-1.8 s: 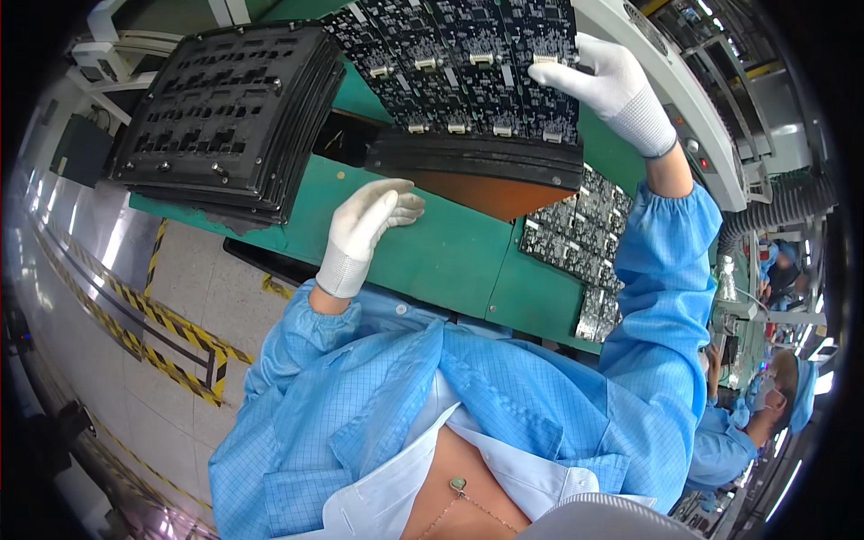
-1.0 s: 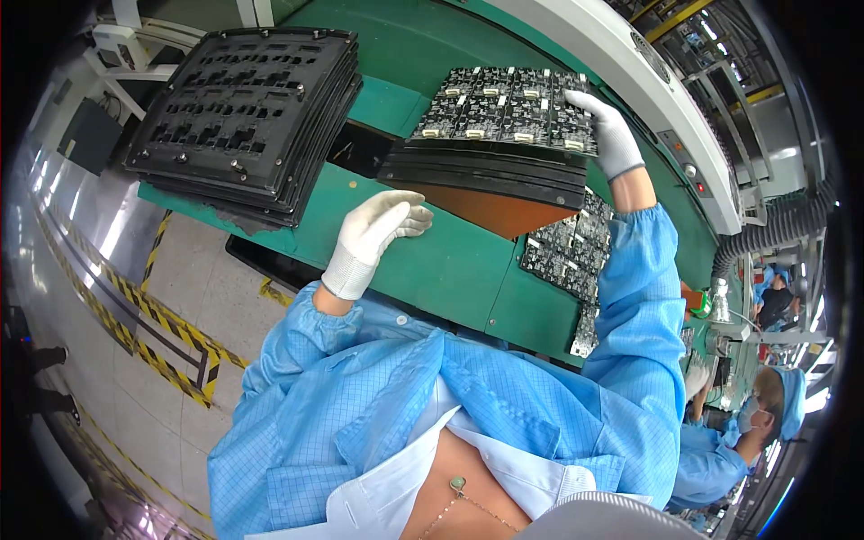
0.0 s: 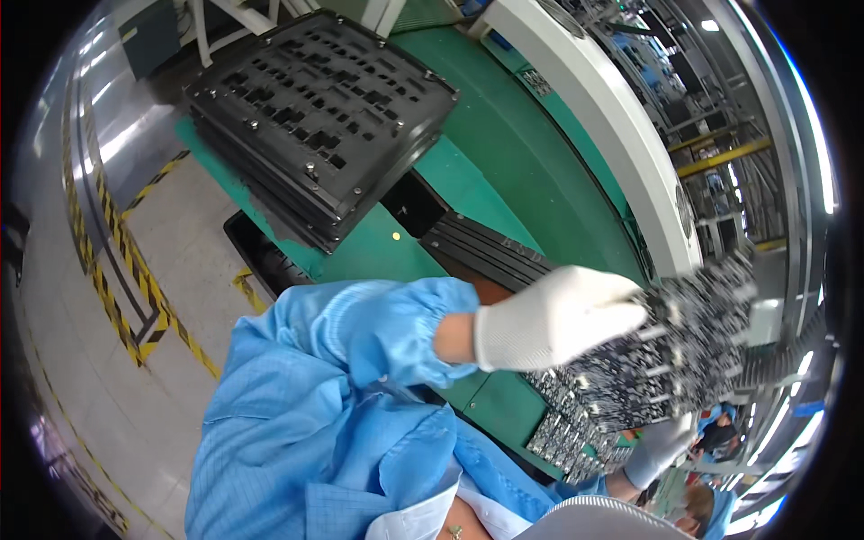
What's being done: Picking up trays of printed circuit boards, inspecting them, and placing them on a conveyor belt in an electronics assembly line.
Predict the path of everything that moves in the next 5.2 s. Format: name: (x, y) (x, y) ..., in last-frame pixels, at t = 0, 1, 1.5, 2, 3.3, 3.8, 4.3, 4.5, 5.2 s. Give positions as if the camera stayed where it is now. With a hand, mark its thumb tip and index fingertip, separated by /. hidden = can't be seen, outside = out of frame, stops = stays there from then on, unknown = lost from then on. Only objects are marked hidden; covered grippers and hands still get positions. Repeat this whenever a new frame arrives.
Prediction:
black circuit board panel: (661, 348) (653, 252) (572, 189) (563, 219) (555, 218) (554, 217) (552, 218) (553, 219) (561, 229)
left hand: (630, 331)/(643, 316) (591, 296)/(605, 257) (575, 237)/(582, 204) (563, 249)/(563, 234) (532, 224)/(536, 173) (528, 220)/(539, 178) (528, 224)/(540, 210) (528, 224)/(539, 212) (525, 232)/(540, 221)
right hand: (686, 430)/(691, 398) (685, 328)/(717, 300) (710, 279)/(732, 262) (617, 269)/(623, 225) (593, 254)/(603, 236) (594, 253)/(606, 232) (593, 255)/(605, 232) (592, 256)/(604, 233) (588, 274)/(608, 242)

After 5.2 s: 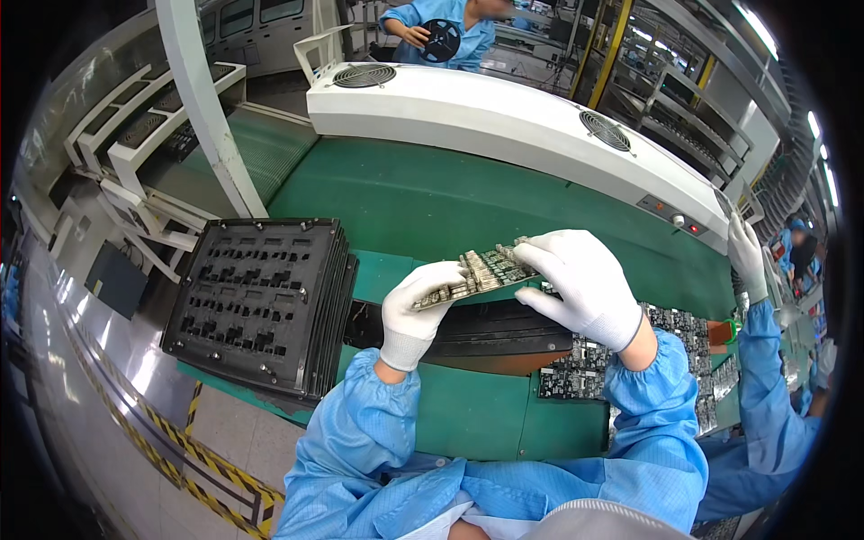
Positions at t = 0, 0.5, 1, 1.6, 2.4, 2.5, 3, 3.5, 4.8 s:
black circuit board panel: (479, 274) (492, 277) (516, 283) (497, 279) (585, 330) (600, 325) (595, 311) (596, 311) (658, 385)
left hand: (458, 295)/(461, 279) (455, 307)/(468, 288) (461, 300)/(471, 286) (454, 312)/(466, 293) (508, 352)/(514, 301) (525, 361)/(493, 272) (470, 309)/(479, 284) (538, 262)/(554, 251) (668, 343)/(660, 333)
right hand: (529, 294)/(522, 255) (536, 299)/(543, 251) (696, 238)/(675, 229) (615, 290)/(588, 301) (657, 355)/(629, 332) (655, 359)/(631, 334) (658, 370)/(651, 337) (654, 383)/(646, 349) (700, 352)/(700, 340)

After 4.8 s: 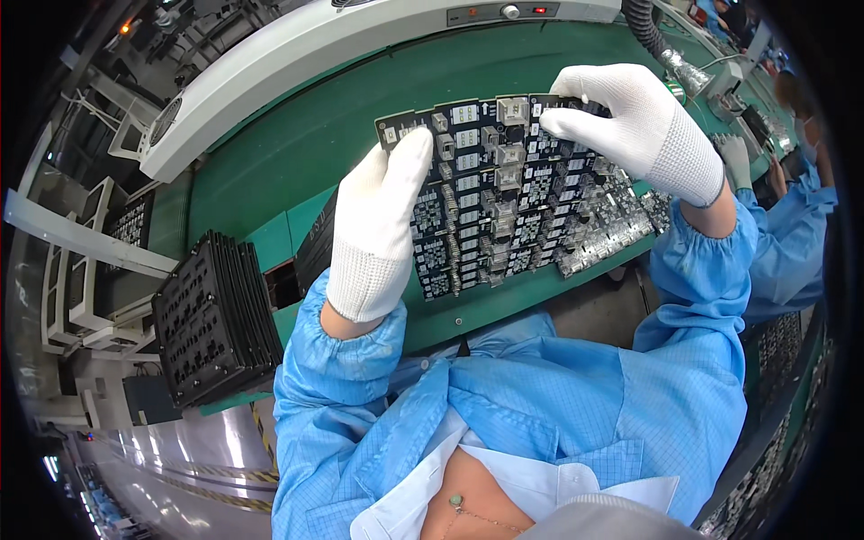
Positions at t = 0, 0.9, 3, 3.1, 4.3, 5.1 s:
black circuit board panel: (499, 189) (497, 96) hidden hidden hidden hidden
black circuit board half-panel strip: hidden hidden (512, 329) (510, 329) (483, 282) (488, 273)
black circuit board half-panel strip: hidden hidden (736, 218) (735, 216) (678, 201) (731, 189)
left hand: (422, 140)/(451, 131) (360, 122)/(392, 92) (475, 350)/(473, 319) (476, 357)/(474, 327) (513, 308)/(502, 258) (508, 297)/(507, 278)
right hand: (548, 119)/(557, 106) outside (753, 272)/(774, 263) (752, 271)/(774, 262) (738, 254)/(729, 241) (763, 209)/(769, 208)

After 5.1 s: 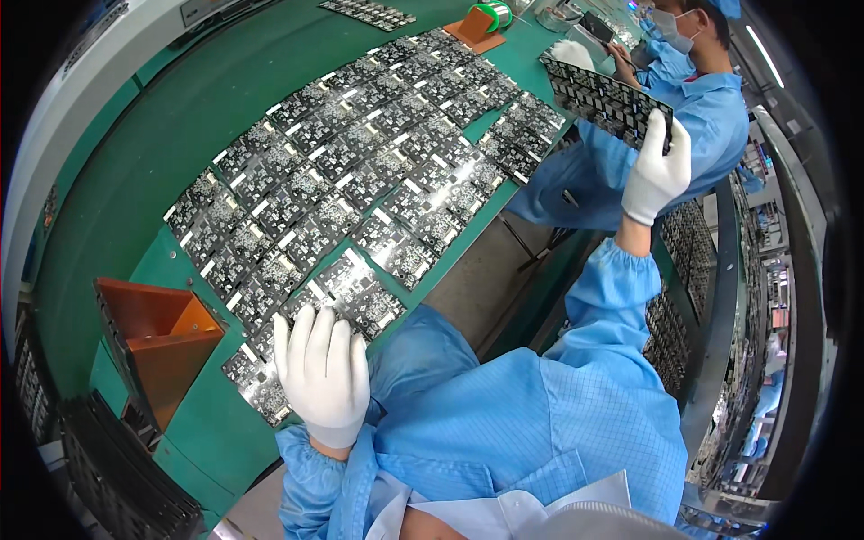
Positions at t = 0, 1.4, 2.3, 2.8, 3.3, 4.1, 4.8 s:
black circuit board half-panel strip: (605, 101) (548, 86) (548, 82) (556, 82) (544, 78) stops
right hand: (656, 116)/(660, 113) (580, 117)/(578, 108) (580, 117)/(574, 104) (577, 96)/(580, 75) (384, 427)/(352, 430) (297, 471)/(290, 458) (324, 473)/(304, 459)

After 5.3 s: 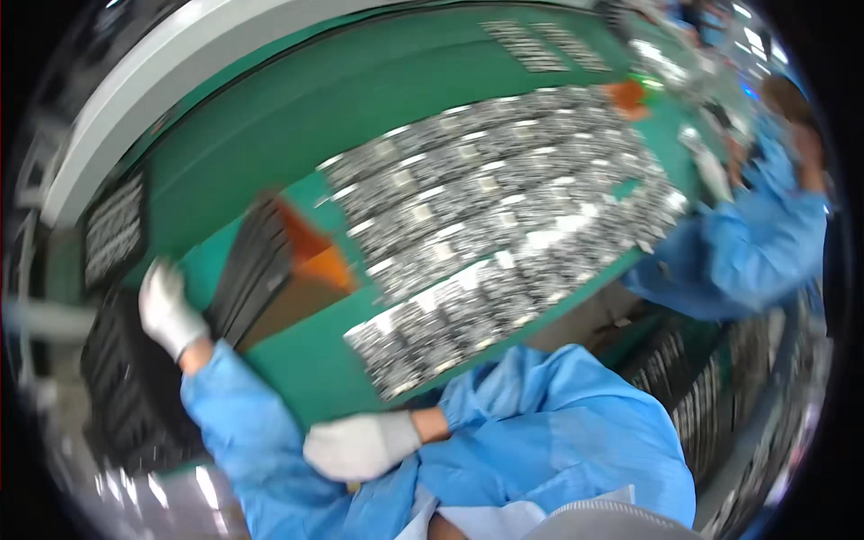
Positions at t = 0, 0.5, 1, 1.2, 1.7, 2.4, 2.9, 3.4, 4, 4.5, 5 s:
black carrier tray loaded with circuit boards: (115, 232) (124, 199) (125, 204) (126, 210) (183, 149) (101, 306) (94, 491) (98, 428) (100, 446) (105, 456) (97, 423)
left hand: (157, 275)/(157, 259) (155, 210)/(150, 208) (122, 212)/(130, 207) (124, 217)/(129, 212) (132, 171)/(142, 179) unknown
right hand: (340, 473)/(330, 457) (336, 448)/(317, 429) (304, 434)/(301, 420) (305, 447)/(302, 433) (310, 439)/(312, 431) (320, 434)/(302, 428) (325, 434)/(304, 429) (326, 433)/(306, 428) (326, 436)/(307, 430) (329, 436)/(312, 430) (326, 442)/(328, 436)

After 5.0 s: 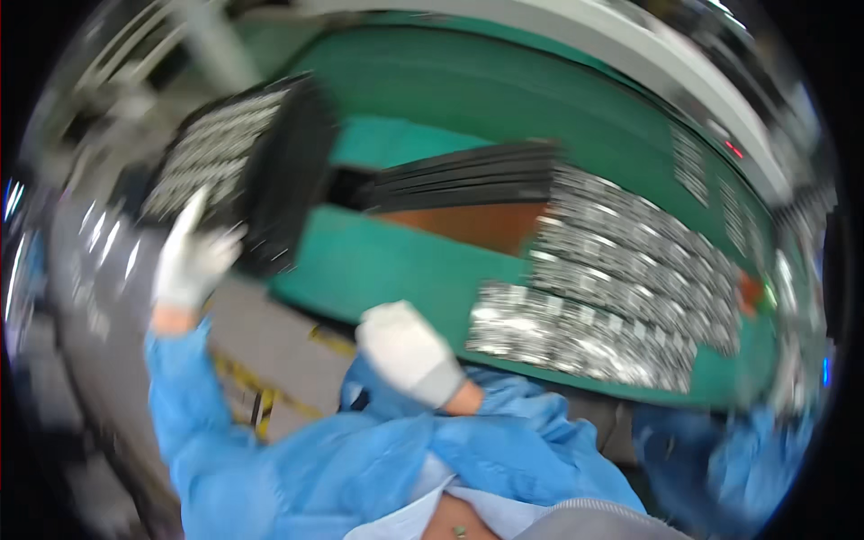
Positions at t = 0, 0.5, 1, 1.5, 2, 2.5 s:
black carrier tray loaded with circuit boards: (219, 148) (256, 132) stops
left hand: (197, 211)/(215, 195) (200, 225)/(194, 193) (198, 236)/(189, 188) (196, 252)/(196, 208) (197, 213)/(206, 205) (192, 215)/(206, 208)
right hand: (374, 343)/(379, 341) (363, 347)/(364, 328) (358, 352)/(359, 331) stops

